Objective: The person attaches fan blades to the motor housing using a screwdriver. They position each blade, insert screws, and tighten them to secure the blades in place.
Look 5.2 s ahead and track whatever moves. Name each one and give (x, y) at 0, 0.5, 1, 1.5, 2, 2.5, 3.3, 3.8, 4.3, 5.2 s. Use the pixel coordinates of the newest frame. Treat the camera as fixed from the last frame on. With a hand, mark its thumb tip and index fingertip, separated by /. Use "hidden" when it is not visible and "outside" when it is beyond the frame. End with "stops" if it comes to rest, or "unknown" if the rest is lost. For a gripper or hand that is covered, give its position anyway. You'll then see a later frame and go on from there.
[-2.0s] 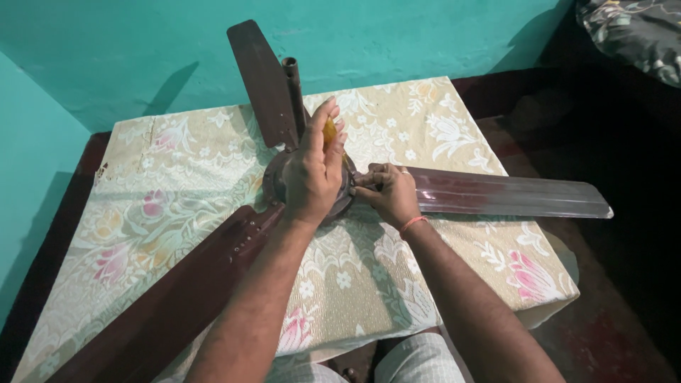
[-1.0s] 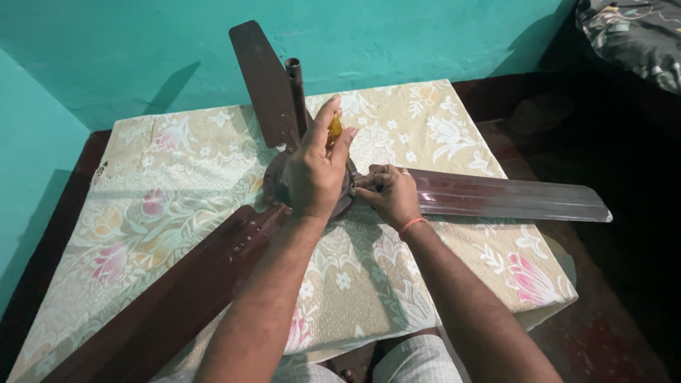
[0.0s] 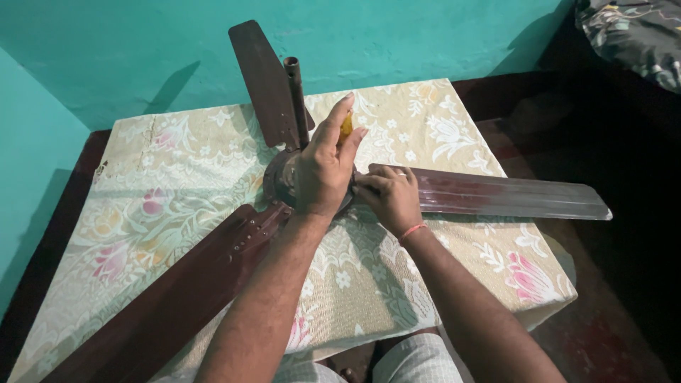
left hand: (363, 131)/(347, 96) (366, 126)/(356, 90) (358, 127)/(347, 91) (357, 125)/(346, 89) (358, 127)/(347, 91) (361, 127)/(351, 90) (363, 118)/(356, 83) (361, 121)/(356, 86) (366, 119)/(363, 85) (372, 121)/(365, 85)
right hand: (356, 190)/(357, 180) (356, 192)/(357, 183) (358, 190)/(358, 185) (356, 190)/(357, 182) (361, 204)/(366, 182) (395, 217)/(383, 182) (398, 217)/(382, 182) (393, 216)/(382, 183) stops

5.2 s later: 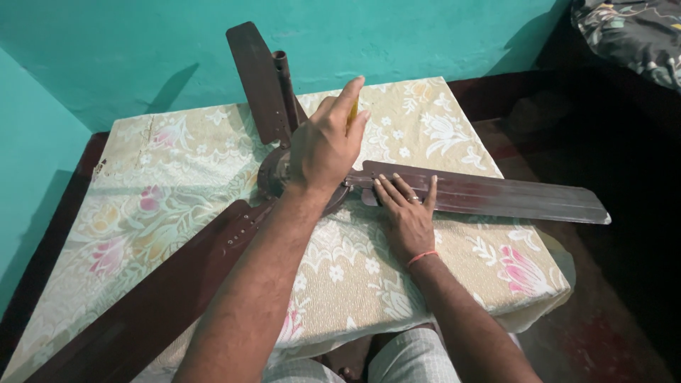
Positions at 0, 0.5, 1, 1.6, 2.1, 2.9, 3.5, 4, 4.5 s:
yellow-handled screwdriver: (352, 117) (354, 114) (352, 113) (353, 110) (353, 109) (351, 109) (355, 111) (356, 107) (359, 102)

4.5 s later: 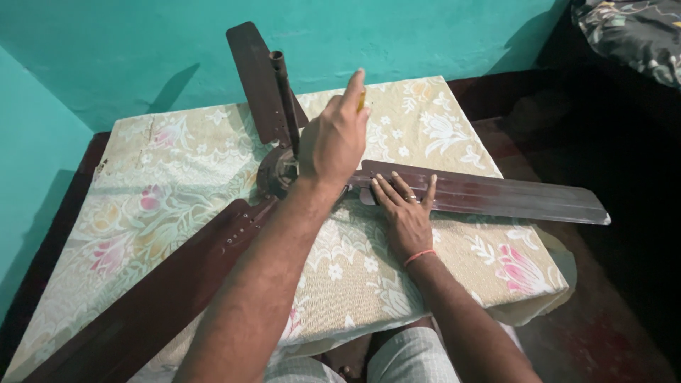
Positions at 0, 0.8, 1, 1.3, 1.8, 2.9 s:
left hand: (370, 112)/(356, 73) (375, 119)/(369, 79) (371, 113)/(367, 74) (383, 111)/(371, 78) (374, 115)/(368, 84) (368, 114)/(359, 82)
right hand: (395, 210)/(373, 181) (392, 210)/(373, 181) (393, 211)/(374, 181) (390, 210)/(374, 181) (360, 199)/(362, 182) (355, 192)/(352, 185)

